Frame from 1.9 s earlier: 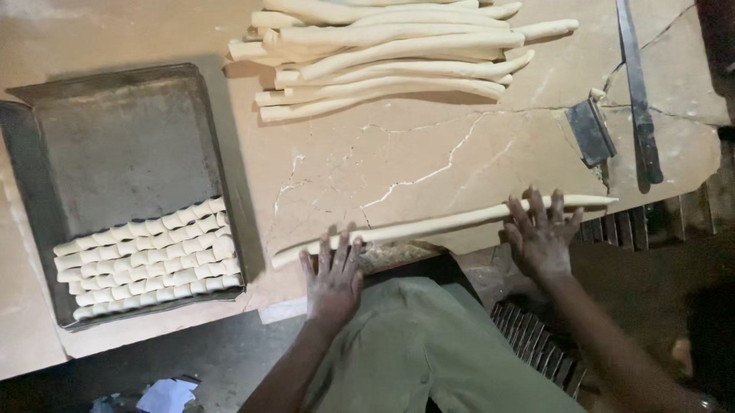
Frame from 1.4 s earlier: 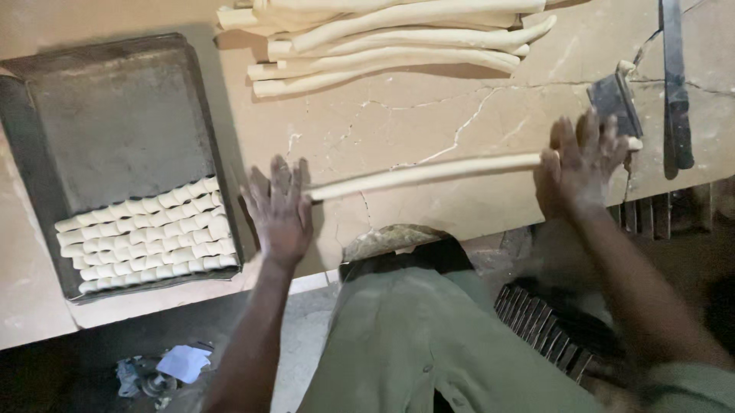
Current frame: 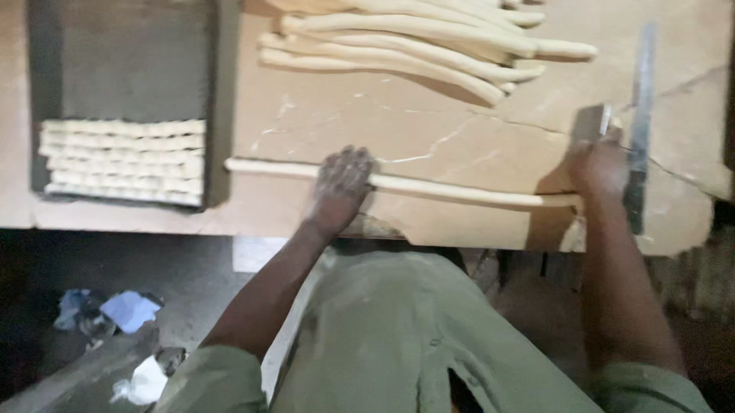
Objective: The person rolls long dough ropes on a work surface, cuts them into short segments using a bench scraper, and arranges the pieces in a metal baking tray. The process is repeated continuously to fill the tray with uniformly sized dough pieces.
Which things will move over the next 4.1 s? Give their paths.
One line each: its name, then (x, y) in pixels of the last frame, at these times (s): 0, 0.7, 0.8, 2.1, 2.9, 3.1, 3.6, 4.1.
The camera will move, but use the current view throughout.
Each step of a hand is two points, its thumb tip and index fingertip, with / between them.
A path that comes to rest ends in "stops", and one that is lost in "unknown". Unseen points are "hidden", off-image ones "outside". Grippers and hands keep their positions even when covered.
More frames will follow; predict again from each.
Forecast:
metal bench scraper: (593, 124) (214, 155) (204, 154) (333, 164) (392, 176) (416, 176) (453, 188) (489, 190)
long thin dough rope: (408, 185) (392, 183) (385, 182) (396, 183) (406, 184) (405, 185) (403, 184) (395, 185)
left hand: (371, 191)/(371, 158) (244, 173)/(243, 155) (246, 172)/(245, 156) (321, 178)/(329, 154) (376, 197)/(382, 164) (390, 197)/(391, 167) (425, 203)/(428, 168) (449, 209)/(454, 174)
right hand: (571, 140)/(611, 128) (266, 188)/(272, 156) (266, 189)/(272, 148) (353, 194)/(371, 158) (411, 204)/(430, 170) (421, 203)/(445, 171) (456, 212)/(471, 186) (484, 211)/(509, 186)

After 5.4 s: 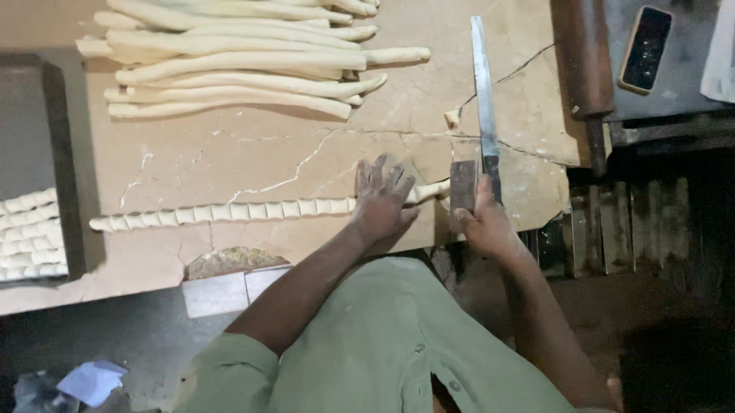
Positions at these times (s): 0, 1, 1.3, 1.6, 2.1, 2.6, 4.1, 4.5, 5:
metal bench scraper: (463, 187) (410, 144) (460, 144) (431, 145) (446, 157) (462, 170) stops
long knife with dark handle: (486, 112) (486, 112) (486, 112) (486, 112) (474, 111) (477, 127) stops
long thin dough rope: (273, 210) (258, 210) (258, 210) (258, 210) (258, 210) (258, 210) (251, 208) (237, 208) outside
small dough scrap: (452, 118) (452, 118) (452, 118) (452, 118) (454, 121) (341, 167) (252, 130) stops
left hand: (415, 214)/(409, 182) (408, 166)/(402, 159) (421, 174)/(415, 146) (421, 165)/(416, 153) (432, 140)/(426, 131) (335, 177)/(332, 167) (173, 221)/(152, 188) (176, 206)/(174, 178) outside
right hand: (459, 209)/(478, 176) (417, 170)/(428, 136) (462, 171)/(477, 141) (439, 173)/(450, 146) (459, 138)/(474, 133) (352, 166)/(341, 158) (247, 165)/(240, 139) (223, 205)/(223, 183) (36, 202)/(30, 173)

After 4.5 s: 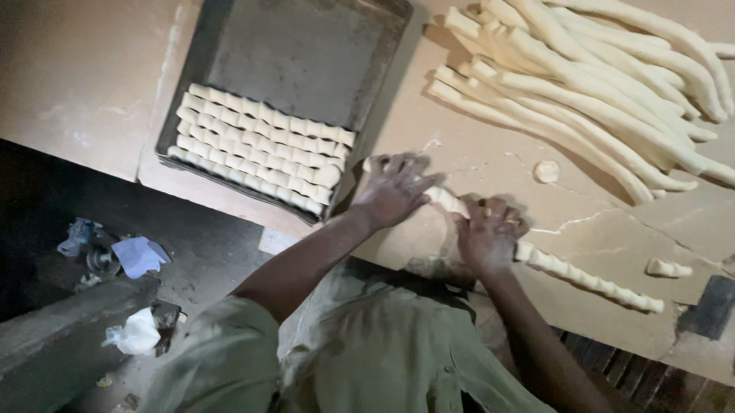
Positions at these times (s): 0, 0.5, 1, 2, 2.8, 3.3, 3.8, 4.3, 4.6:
long thin dough rope: (505, 243) (276, 105) (284, 108) (488, 204) (286, 95) hidden hidden hidden hidden
small dough scrap: (547, 172) (547, 172) (547, 172) (547, 172) (547, 172) (547, 172) (547, 172) (493, 166) (368, 130)
left hand: (429, 203)/(443, 177) (256, 109)/(260, 80) (277, 121)/(278, 83) (468, 206)/(477, 182) (275, 118)/(276, 84) (556, 289)/(580, 255) (588, 256)/(593, 242) (348, 123)/(369, 104) (351, 128)/(370, 106)
right hand: (456, 218)/(467, 197) (311, 135)/(317, 104) (343, 178)/(356, 142) (494, 215)/(501, 198) (309, 158)/(313, 113) (556, 294)/(574, 277) (607, 260)/(616, 237) (490, 174)/(490, 154) (370, 147)/(366, 131)

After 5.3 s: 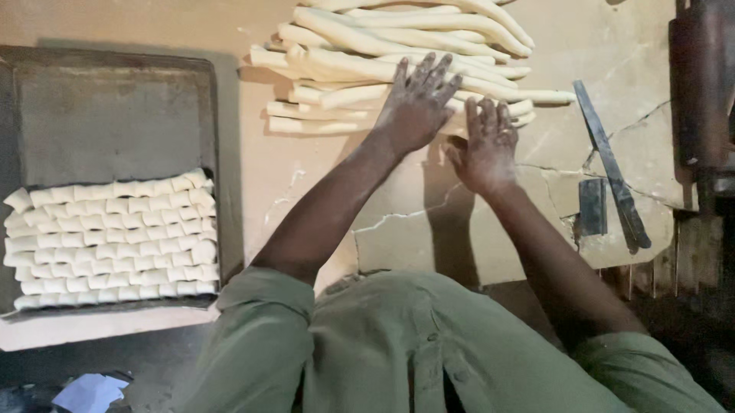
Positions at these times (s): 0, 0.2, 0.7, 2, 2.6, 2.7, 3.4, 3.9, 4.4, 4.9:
blunt-ended dough rope: (419, 92) (396, 127) (412, 196) (418, 252) (413, 225) (413, 247) (397, 220) (410, 226) (402, 232) (411, 216)
left hand: (453, 109)/(460, 69) (448, 150)/(447, 107) (462, 191)/(464, 154) (419, 300)/(419, 260) (375, 250)/(384, 213) (371, 293)/(376, 254) (322, 229)/(303, 196) (446, 214)/(432, 182) (404, 248)/(386, 217) (390, 234)/(395, 211)
right hand: (443, 142)/(472, 92) (453, 207)/(467, 169) (460, 167)/(487, 129) (452, 265)/(473, 236) (447, 228)/(459, 195) (456, 271)/(467, 241) (470, 215)/(475, 181) (470, 217)/(485, 180) (484, 251)/(501, 209) (566, 216)/(575, 218)

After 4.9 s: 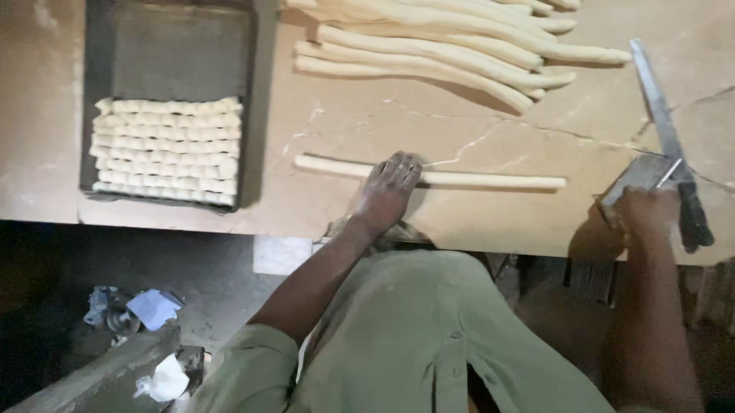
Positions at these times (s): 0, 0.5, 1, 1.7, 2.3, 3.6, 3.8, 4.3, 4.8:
metal bench scraper: (643, 181) (332, 172) (351, 160) (390, 166) (430, 174) (507, 180) (524, 180) (584, 176) (571, 190)
blunt-ended dough rope: (430, 178) (450, 183) (449, 182) (450, 183) (436, 182) (403, 179) (400, 181) (396, 183) (395, 184)
left hand: (403, 189)/(412, 167) (311, 177)/(312, 156) (326, 179)/(329, 157) (369, 185)/(373, 162) (403, 189)/(404, 164) (486, 196)/(487, 173) (499, 197)/(503, 166) (526, 201)/(528, 167) (487, 185)/(479, 152)
right hand: (609, 203)/(622, 208) (340, 200)/(351, 165) (356, 184)/(368, 158) (397, 190)/(410, 158) (436, 195)/(451, 166) (514, 203)/(529, 176) (527, 197)/(547, 176) (567, 194)/(581, 176) (521, 215)/(522, 190)

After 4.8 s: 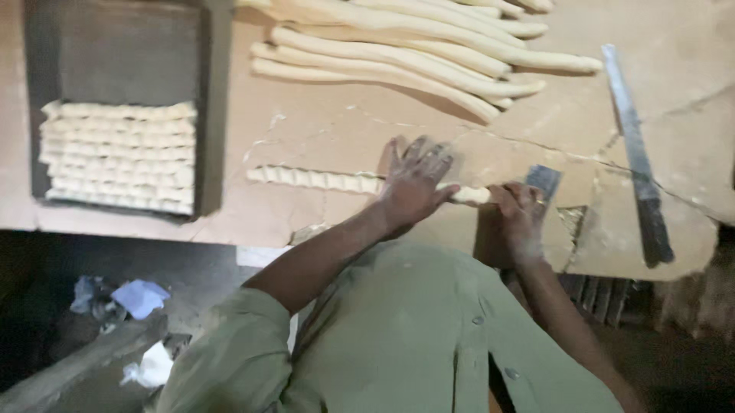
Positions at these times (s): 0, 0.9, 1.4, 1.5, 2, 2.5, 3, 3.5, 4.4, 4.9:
blunt-ended dough rope: (370, 185) (318, 130) (228, 136) (200, 129) (148, 101) (148, 101) hidden hidden hidden hidden
dough rope with tapered tip: (408, 59) (408, 59) (408, 59) (408, 59) (408, 59) (408, 59) (408, 59) (409, 65) (386, 176) (395, 151)
curved dough rope: (379, 77) (379, 77) (379, 77) (379, 77) (379, 77) (379, 77) (379, 77) (379, 77) (379, 77) (385, 102)
left hand: (454, 193)/(448, 159) (246, 129)/(252, 105) (152, 115)/(148, 88) (182, 100)/(182, 68) (228, 96)/(222, 68) (473, 214)/(484, 186) (185, 84)/(175, 63) (251, 82)/(224, 32) (410, 187)/(403, 150) (360, 139)/(375, 103)
right hand: (488, 222)/(490, 198) (287, 144)/(295, 126) (199, 153)/(201, 111) (202, 145)/(203, 112) (364, 208)/(376, 195) (481, 212)/(496, 192) (404, 187)/(421, 159) (392, 97)/(418, 52) (482, 216)/(493, 189) (398, 105)/(426, 54)

